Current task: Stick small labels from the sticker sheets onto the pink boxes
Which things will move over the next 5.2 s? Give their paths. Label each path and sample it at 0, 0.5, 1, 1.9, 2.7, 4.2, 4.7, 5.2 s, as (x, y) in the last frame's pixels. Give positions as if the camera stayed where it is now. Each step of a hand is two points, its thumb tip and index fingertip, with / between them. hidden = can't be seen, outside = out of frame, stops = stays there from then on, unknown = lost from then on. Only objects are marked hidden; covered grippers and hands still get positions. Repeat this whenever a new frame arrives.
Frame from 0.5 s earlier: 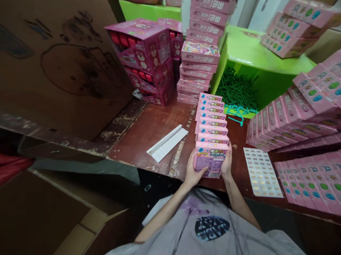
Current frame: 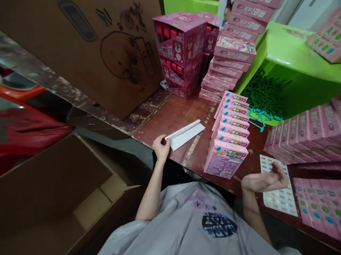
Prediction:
folded white sticker sheet: (186, 135) hidden (208, 178) (227, 179) (227, 177) (182, 152) (178, 170) (175, 159)
right hand: (268, 179)/(278, 172) (178, 186)/(172, 164) (207, 162)/(205, 163) (229, 158)/(229, 150) (237, 139)/(240, 140) (200, 180)/(197, 166) (201, 164)/(198, 146) (201, 151)/(200, 153)

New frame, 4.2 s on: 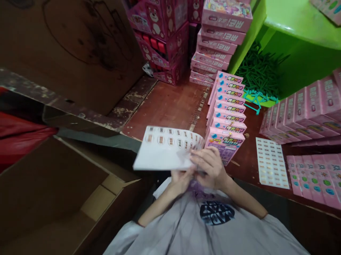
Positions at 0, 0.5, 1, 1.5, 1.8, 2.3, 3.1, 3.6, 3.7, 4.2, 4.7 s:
folded white sticker sheet: (168, 149) (170, 170) (167, 157) (178, 158) (178, 162) (182, 155) (185, 156) (191, 158) (191, 158) (192, 156) (191, 152)
left hand: (191, 164)/(181, 147) (173, 160)/(183, 149) (126, 141)/(151, 128) (153, 144)/(142, 137) (154, 146)/(142, 140) (158, 145)/(154, 142) (158, 141)/(156, 143) (164, 142)/(162, 143) stops
right hand: (196, 171)/(191, 158) (196, 156)/(190, 138) (194, 142)/(194, 144) (196, 151)/(194, 144) (199, 158)/(198, 154) (208, 153)/(211, 145) (213, 150)/(213, 151) (234, 115)/(235, 114) (232, 116)/(232, 113) (218, 153)/(214, 146) (224, 140)/(224, 142)

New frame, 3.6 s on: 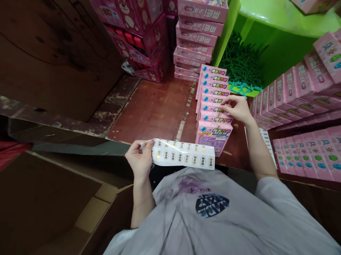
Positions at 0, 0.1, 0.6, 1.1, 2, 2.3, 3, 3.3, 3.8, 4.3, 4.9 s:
folded white sticker sheet: (182, 154) (182, 154) (183, 151) (182, 148) (183, 147) (184, 147) (186, 146) (184, 145) stops
left hand: (153, 141)/(150, 143) (153, 141)/(150, 143) (151, 138)/(149, 141) (151, 139)/(149, 141) (150, 139)/(147, 141) (153, 137)/(151, 139) (156, 133)/(153, 136) (154, 135)/(152, 137) (149, 139)/(147, 141) stops
right hand: (220, 107)/(221, 106) (218, 108)/(218, 105) (207, 144)/(202, 138) (211, 131)/(212, 133) (202, 130)/(198, 129) (201, 137)/(200, 137) (208, 121)/(207, 122) (219, 87)/(221, 85) (216, 86)/(216, 73) (190, 136)/(190, 136) (197, 105)/(198, 107)

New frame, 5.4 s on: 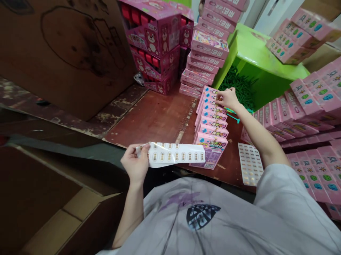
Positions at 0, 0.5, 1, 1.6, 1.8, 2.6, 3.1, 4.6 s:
folded white sticker sheet: (175, 154) (182, 156) (187, 158) (185, 156) (180, 157) (183, 155) stops
left hand: (147, 144)/(144, 146) (151, 146)/(149, 149) (160, 146)/(158, 149) (156, 145)/(154, 148) (149, 147)/(146, 150) (151, 147)/(149, 150) (158, 147)/(157, 148) (158, 145)/(156, 147)
right hand: (216, 100)/(217, 97) (186, 145)/(183, 142) (190, 151)/(189, 148) (196, 129)/(198, 130) (214, 94)/(216, 94) (188, 123)/(185, 120) (179, 145)/(182, 143) (178, 147)/(181, 144)

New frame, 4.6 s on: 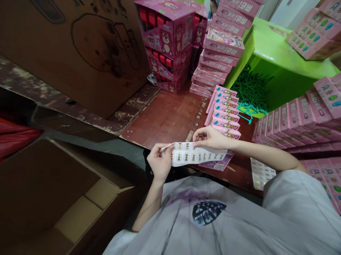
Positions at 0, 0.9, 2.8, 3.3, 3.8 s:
bunch of eight pink boxes: (223, 123) (223, 123) (223, 127) (225, 112) (229, 109)
folded white sticker sheet: (196, 154) (192, 153) (173, 131) stops
left hand: (171, 145)/(170, 146) (170, 145)/(168, 146) (218, 160)/(204, 142) (217, 136)/(205, 120) (221, 135)/(219, 131)
right hand: (191, 148)/(194, 144) (190, 146)/(193, 147) (246, 96)/(230, 97) unknown

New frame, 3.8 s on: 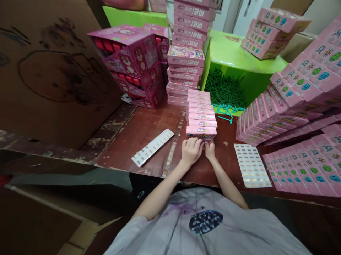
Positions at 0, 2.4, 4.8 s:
bunch of eight pink boxes: (201, 116) (201, 150) (199, 148)
left hand: (201, 142)/(198, 139) (184, 152)/(186, 148) unknown

